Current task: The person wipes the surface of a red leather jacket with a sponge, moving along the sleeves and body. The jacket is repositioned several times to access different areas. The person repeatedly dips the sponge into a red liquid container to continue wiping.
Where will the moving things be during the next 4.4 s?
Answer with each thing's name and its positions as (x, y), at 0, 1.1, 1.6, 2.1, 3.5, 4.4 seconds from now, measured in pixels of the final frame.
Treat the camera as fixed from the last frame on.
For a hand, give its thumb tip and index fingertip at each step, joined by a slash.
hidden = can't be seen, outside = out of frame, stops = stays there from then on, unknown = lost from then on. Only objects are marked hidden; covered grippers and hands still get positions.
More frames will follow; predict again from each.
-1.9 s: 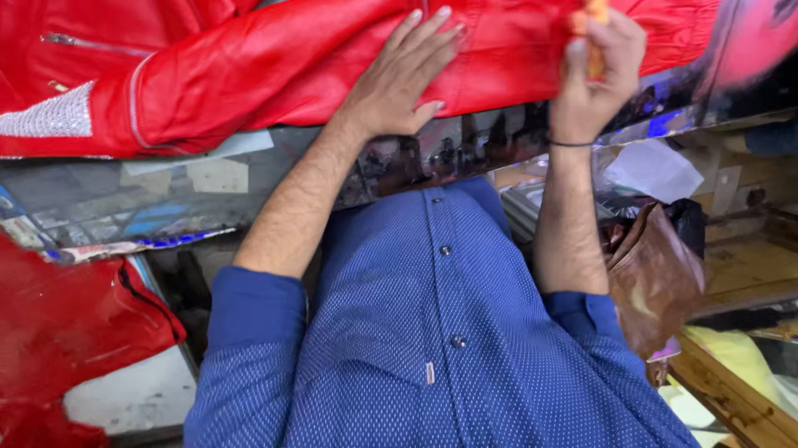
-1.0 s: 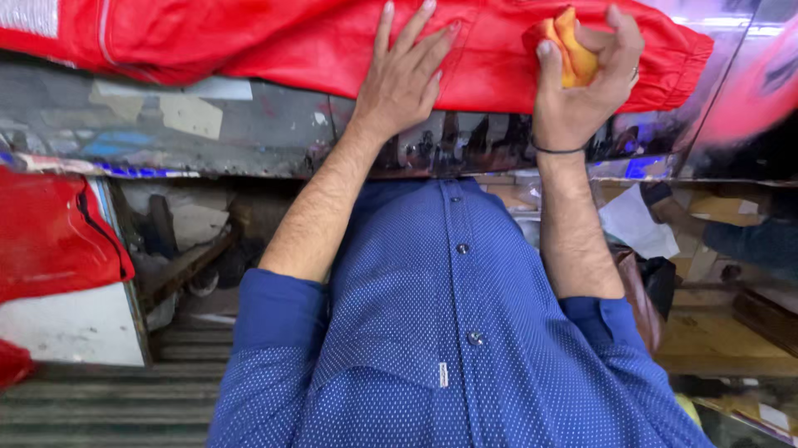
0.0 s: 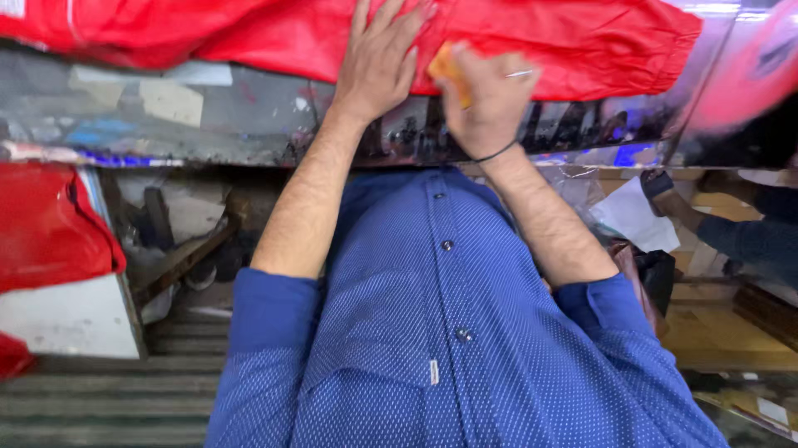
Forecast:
orange sponge stained red: (449, 70) (577, 91) (608, 125) (595, 127) (532, 68) outside
left hand: (412, 52)/(426, 4) (387, 190)/(397, 156) unknown
right hand: (445, 77)/(456, 38) (565, 93)/(625, 72) (593, 131)/(667, 108) (580, 133)/(644, 110) (533, 65)/(570, 30) outside

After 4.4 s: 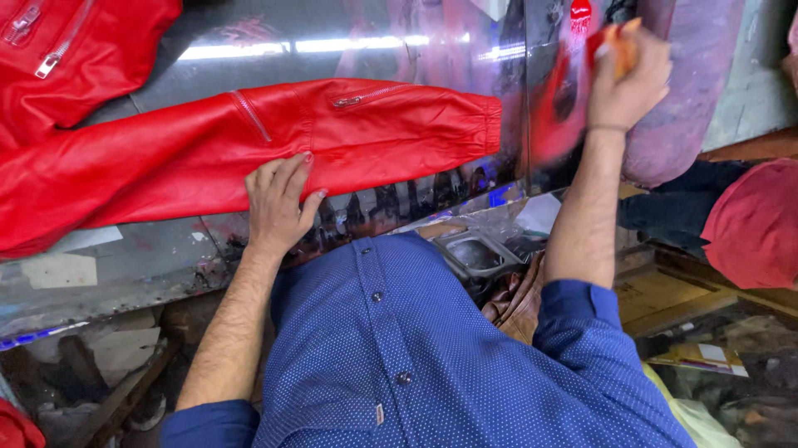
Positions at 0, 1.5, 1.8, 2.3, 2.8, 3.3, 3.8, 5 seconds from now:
orange sponge stained red: (615, 45) (555, 56) (548, 95) (423, 155) (352, 174) (346, 162) (354, 167) (357, 188)
red leather jacket with zippers: (75, 149) (75, 149) (75, 149) (75, 149) (75, 149) outside outside outside
left hand: (322, 194)/(309, 158) (301, 179)/(300, 152) (303, 175)/(301, 149) (312, 169)/(306, 145) (214, 226)/(202, 209) outside outside (229, 185)/(201, 117)
right hand: (606, 52)/(624, 41) (570, 68)/(571, 56) (554, 105)/(549, 100) (430, 173)/(446, 138) (357, 195)/(359, 158) (345, 183)/(366, 149) (351, 185)/(380, 151) (357, 198)/(385, 183)

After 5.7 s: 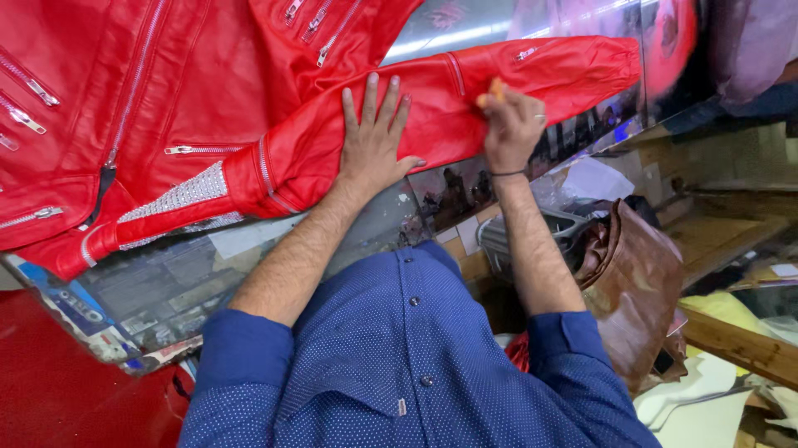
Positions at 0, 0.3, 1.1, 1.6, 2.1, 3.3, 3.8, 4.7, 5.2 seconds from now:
orange sponge stained red: (494, 93) (475, 81) (493, 71) (480, 122) (428, 105) (474, 101) (411, 85) (437, 133) (376, 138)
left hand: (425, 165)/(406, 96) (424, 164)/(406, 95) (422, 162)/(404, 95) (410, 157)/(397, 96) (396, 160)/(379, 96) (373, 163)/(367, 113) (375, 163)/(361, 102) (369, 175)/(356, 126) (375, 177)/(352, 116)
right hand: (492, 102)/(489, 97) (495, 80)/(491, 79) (489, 90)/(484, 87) (486, 138)/(470, 129) (435, 111)/(429, 110) (456, 117)/(450, 114) (415, 110)/(403, 103) (441, 148)/(430, 136) (393, 142)/(382, 133)

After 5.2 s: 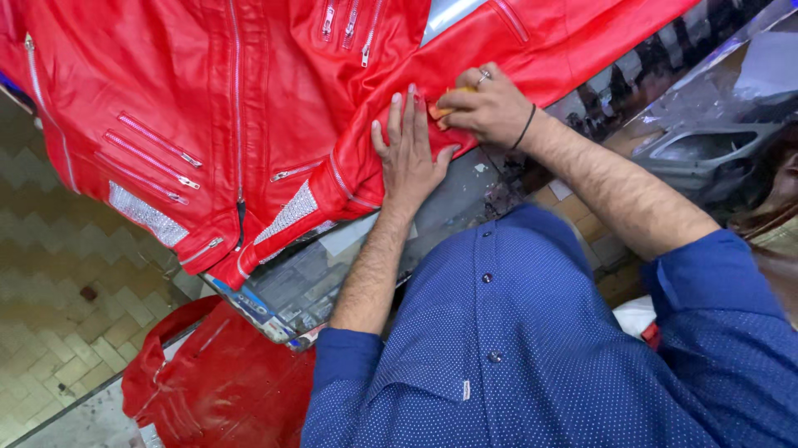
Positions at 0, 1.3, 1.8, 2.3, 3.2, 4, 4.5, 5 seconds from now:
orange sponge stained red: (445, 109) (520, 72) (449, 80) (516, 82) outside outside outside outside
left hand: (455, 149)/(416, 96) (451, 157)/(419, 101) (451, 157)/(420, 101) (450, 157)/(417, 100) (436, 152)/(411, 107) (393, 160)/(355, 146) (386, 161)/(348, 151) (387, 157)/(350, 148)
right hand: (464, 108)/(451, 103) (505, 100)/(494, 100) (458, 92)/(451, 92) (531, 90)/(520, 89) outside outside outside outside

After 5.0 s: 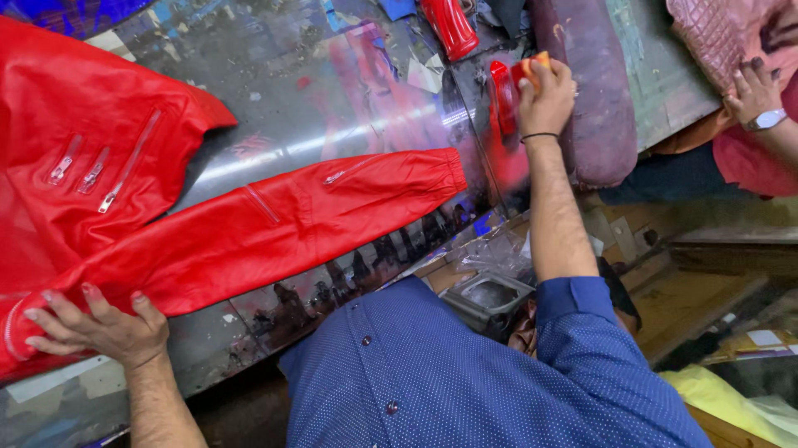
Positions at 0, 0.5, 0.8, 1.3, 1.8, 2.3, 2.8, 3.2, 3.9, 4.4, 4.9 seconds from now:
orange sponge stained red: (531, 70) (503, 122) (507, 121) (471, 169) (371, 222) (298, 233) (308, 234) (311, 233) (204, 205) (249, 269) (199, 233)
red leather jacket with zippers: (81, 230) (81, 230) (81, 230) (81, 230) (81, 230) (81, 230) (40, 231) (55, 216) (65, 231) stops
left hand: (136, 291)/(82, 280) (136, 288)/(83, 273) (137, 286)/(85, 270) (133, 288)/(86, 277) (147, 286)/(108, 269) (137, 350)/(116, 343) (77, 326)/(20, 311) (98, 294)/(38, 282) (101, 331)/(42, 299) (100, 336)/(57, 303) (107, 335)/(55, 300)
right hand: (519, 90)/(523, 78) (518, 125)/(514, 119) (523, 128)/(515, 120) (470, 181)/(485, 164) (373, 245)/(399, 213) (305, 253)/(309, 225) (310, 252)/(323, 218) (313, 249)/(325, 218) (216, 227)/(229, 187) (258, 273)/(274, 244) (188, 254)/(180, 255)

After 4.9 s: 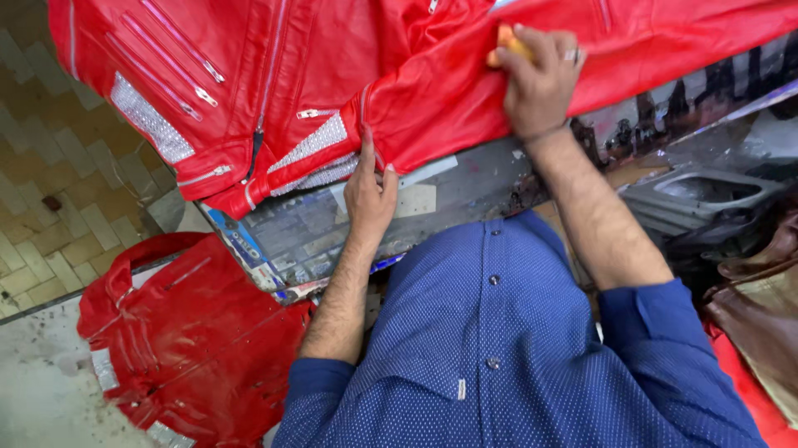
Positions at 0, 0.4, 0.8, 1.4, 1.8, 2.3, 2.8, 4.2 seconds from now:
orange sponge stained red: (511, 46) (442, 103) (466, 117) (425, 96) (446, 58) (505, 89) hidden (373, 105)
red leather jacket with zippers: (362, 60) (362, 60) (362, 60) (362, 60) (362, 60) (362, 60) (362, 60) (351, 78)
left hand: (391, 169)/(361, 126) (390, 170)/(361, 125) (392, 170)/(360, 128) (391, 168)/(357, 123) (392, 165)/(356, 118) (384, 146)/(360, 120) (377, 154)/(360, 125) (376, 152)/(357, 117)
right hand: (492, 75)/(483, 76) (464, 96)/(461, 95) (477, 111)/(473, 114) (429, 107)/(422, 106) (449, 75)/(435, 69) (498, 100)/(506, 77) (525, 9)/(516, 9) (374, 119)/(371, 113)

